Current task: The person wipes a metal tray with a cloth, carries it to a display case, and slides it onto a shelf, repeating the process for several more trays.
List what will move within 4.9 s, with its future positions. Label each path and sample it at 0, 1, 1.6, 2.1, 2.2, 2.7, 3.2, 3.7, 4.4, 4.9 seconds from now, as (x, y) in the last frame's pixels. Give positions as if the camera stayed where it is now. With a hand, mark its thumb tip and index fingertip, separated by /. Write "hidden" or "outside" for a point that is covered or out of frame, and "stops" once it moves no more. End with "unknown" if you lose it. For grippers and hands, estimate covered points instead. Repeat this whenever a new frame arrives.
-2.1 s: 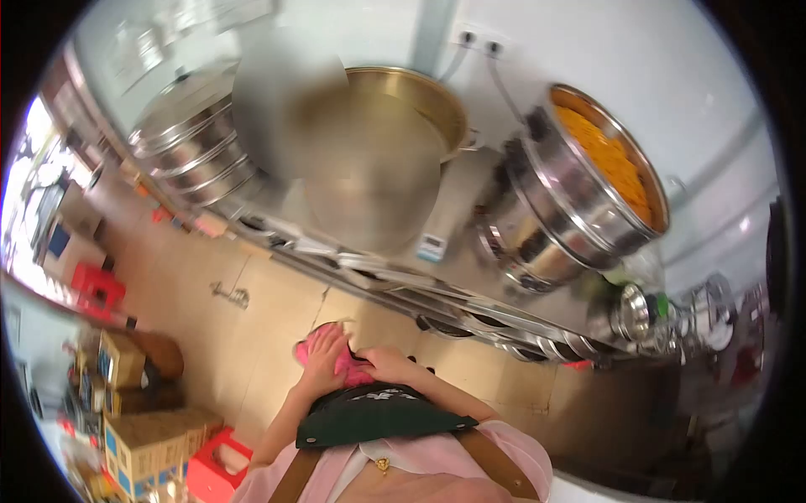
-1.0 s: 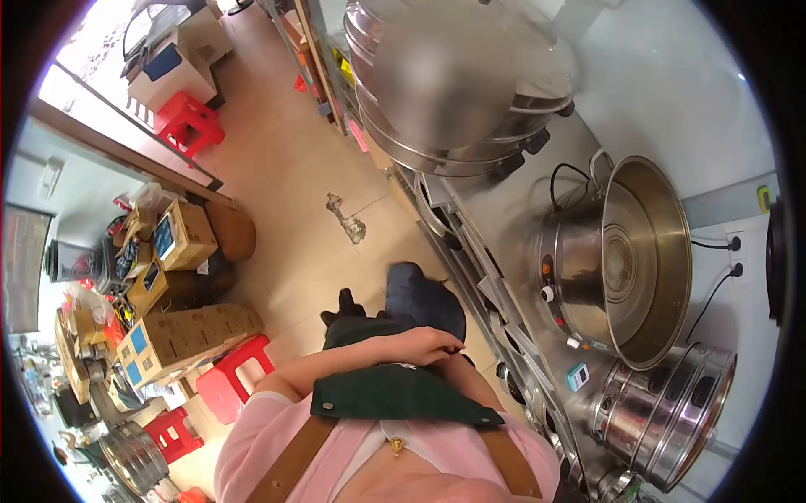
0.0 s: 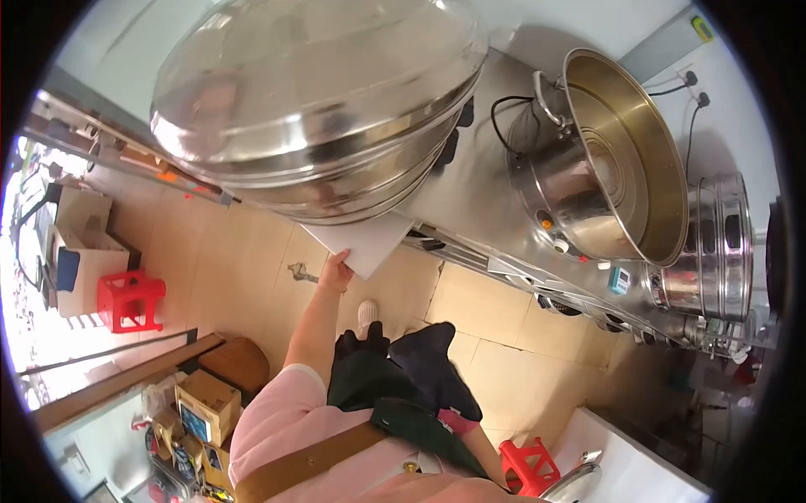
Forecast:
pink and dark navy cloth: (436, 371) (372, 377) (242, 370) (218, 341) (209, 337) (151, 366) (130, 282) (101, 308) (84, 217) (60, 275)
rectangular metal tray: (361, 235) (265, 300) (181, 370) (170, 358) (165, 347) (124, 338) (120, 375) (91, 337) (50, 298) (35, 281)
left hand: (346, 250)/(349, 243) (249, 381)/(251, 365) (189, 442)/(186, 430) (171, 418)/(170, 412) (174, 408)/(180, 398) (154, 417)/(146, 400) (156, 451)/(145, 435) (114, 402)/(108, 392) (59, 341)/(58, 338) (42, 294)/(41, 297)
right hand: (441, 389)/(441, 383) (360, 378)/(359, 371) (218, 359)/(217, 350) (203, 338)/(200, 328) (196, 332)/(192, 321) (157, 396)/(136, 385) (116, 278)/(107, 266) (99, 318)/(100, 318) (78, 218)/(80, 215) (61, 286)/(62, 287)

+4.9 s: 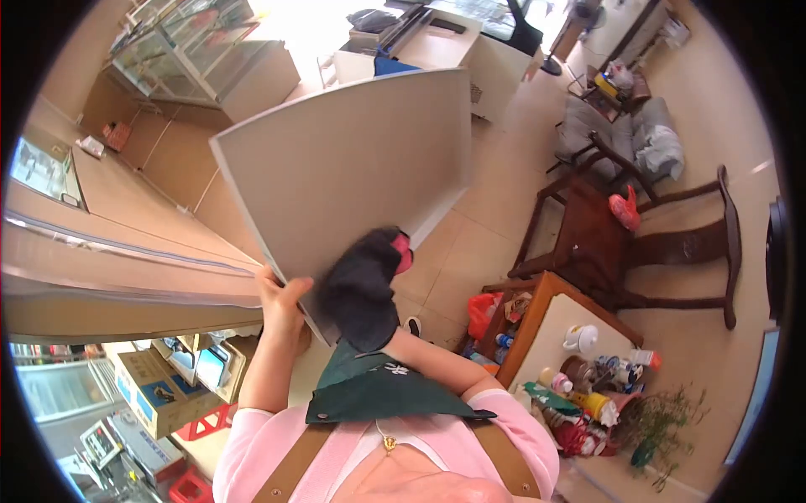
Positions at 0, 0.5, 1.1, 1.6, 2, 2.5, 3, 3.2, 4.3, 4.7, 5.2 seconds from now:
pink and dark navy cloth: (365, 285) (347, 185) (349, 158) (238, 156) (196, 113) (178, 89) (172, 77) (177, 79) (156, 88) (177, 110) (182, 107)
rectangular metal tray: (346, 182) (262, 153) (262, 138) (214, 124) (163, 136) (145, 142) (131, 128) (131, 127) (131, 118) (143, 112) (165, 96)
sliding glass display case door: hidden hidden hidden (174, 71) (174, 71) (174, 71) (160, 59) (164, 57) (143, 62) stops
left hand: (305, 281)/(300, 261) (232, 227)/(225, 213) (247, 184)/(237, 183) (206, 151)/(202, 152) (158, 155)/(157, 155) (140, 157)/(139, 157) (126, 137)/(126, 138) (126, 136)/(126, 137) (114, 134)/(115, 135) (119, 132)/(123, 133) (148, 114)/(151, 114)
right hand: (339, 304)/(337, 295) (332, 195)/(335, 189) (334, 162)/(337, 162) (238, 171)/(232, 170) (191, 123)/(191, 119) (175, 92)/(175, 89) (170, 78)/(173, 75) (175, 77)/(178, 75) (154, 89)/(156, 88) (174, 111)/(178, 109) (179, 109)/(182, 107)

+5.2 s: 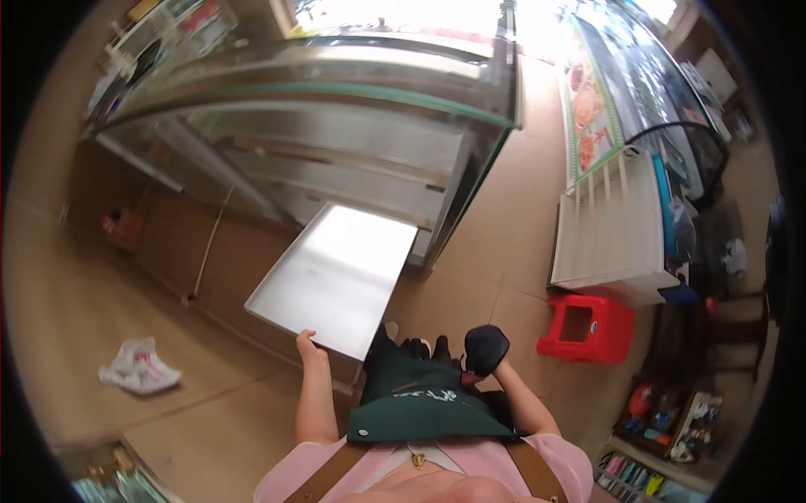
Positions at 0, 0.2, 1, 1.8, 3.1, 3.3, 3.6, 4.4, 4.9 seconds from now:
pink and dark navy cloth: (484, 352) (494, 367) (449, 401) (563, 434) outside outside outside outside outside
rectangular metal tray: (338, 277) (350, 246) (401, 173) hidden hidden hidden hidden hidden hidden
left hand: (312, 329)/(312, 321) (328, 296)/(327, 292) (395, 230)/(392, 237) (498, 353)/(495, 346) (658, 478)/(656, 477) (660, 473)/(659, 472) (646, 494)/(645, 493) outside outside
right hand: (473, 354)/(478, 349) (483, 365)/(489, 363) (442, 389)/(448, 385) (565, 433)/(565, 428) (663, 501)/outside outside outside outside outside

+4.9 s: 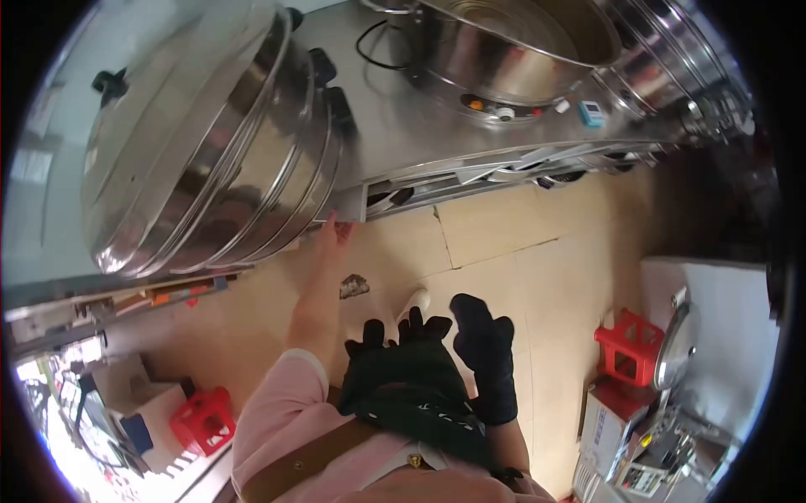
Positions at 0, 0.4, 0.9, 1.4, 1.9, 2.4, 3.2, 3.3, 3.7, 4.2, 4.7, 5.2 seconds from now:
pink and dark navy cloth: (485, 356) (440, 368) (392, 416) (266, 415) (299, 375) (277, 384) (288, 496) (286, 502) (232, 500) (243, 471) (251, 492) (316, 494)
rectangular metal tray: (345, 204) (306, 268) (274, 399) (260, 479) (273, 458) (230, 448) (234, 479) (233, 485) (249, 499) (262, 495) (267, 499) (273, 471)
left hand: (332, 213)/(336, 213) (314, 323)/(316, 311) (293, 471)/(284, 452) outside outside outside/(250, 496) outside outside outside outside outside outside
right hand: (472, 351)/(473, 339) (423, 375)/(420, 363) (368, 429)/(361, 420) (265, 419)/(255, 412) (279, 370)/(273, 360) (271, 394)/(265, 385) outside outside outside (228, 478)/(208, 472) outside outside

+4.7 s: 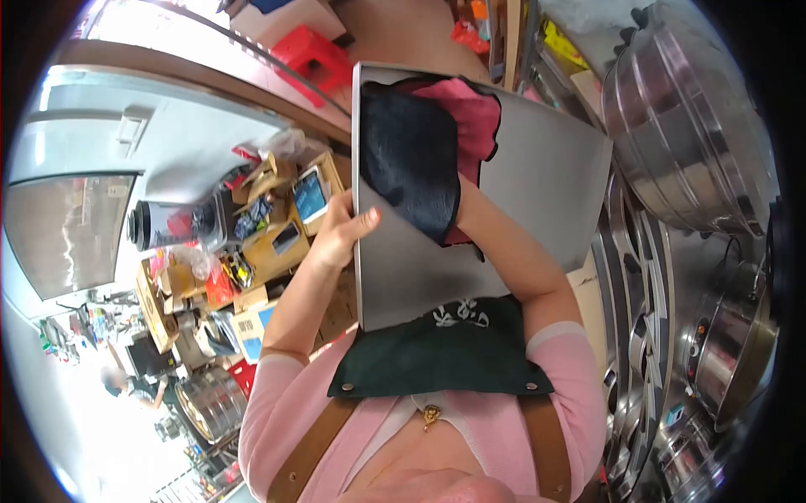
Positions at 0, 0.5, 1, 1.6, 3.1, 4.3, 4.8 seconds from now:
pink and dark navy cloth: (426, 153) (438, 246) (575, 161) (566, 252) (559, 228) outside outside
rectangular metal tray: (472, 195) (463, 186) (452, 187) (456, 196) (420, 153) (350, 11) (298, 23)
left hand: (378, 210)/(384, 204) (364, 211)/(375, 193) (356, 235)/(370, 197) (369, 220)/(383, 202) (358, 183)/(359, 168) (317, 25)/(322, 28) (299, 37)/(299, 40)
right hand: (371, 169)/(361, 149) (412, 275)/(400, 254) (565, 131)/(570, 123) (559, 239)/(561, 234) (534, 235)/(545, 221) (402, 3)/(405, 2) outside

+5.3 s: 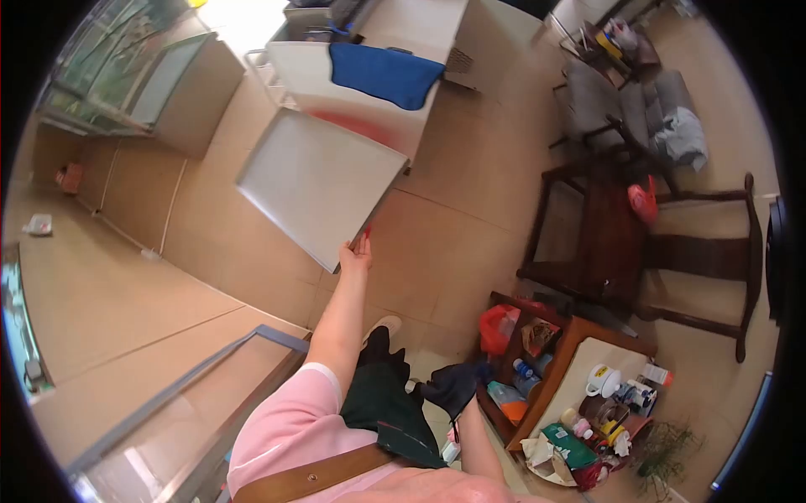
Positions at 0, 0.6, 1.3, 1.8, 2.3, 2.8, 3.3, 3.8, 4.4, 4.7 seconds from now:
pink and dark navy cloth: (451, 387) (458, 434) outside outside outside outside outside outside outside outside
left hand: (345, 241)/(352, 235) (385, 244)/(389, 259) (413, 493)/(409, 485) outside outside outside outside outside outside outside
right hand: (429, 384)/(441, 384) (443, 427)/(447, 430) outside outside outside outside outside outside outside outside

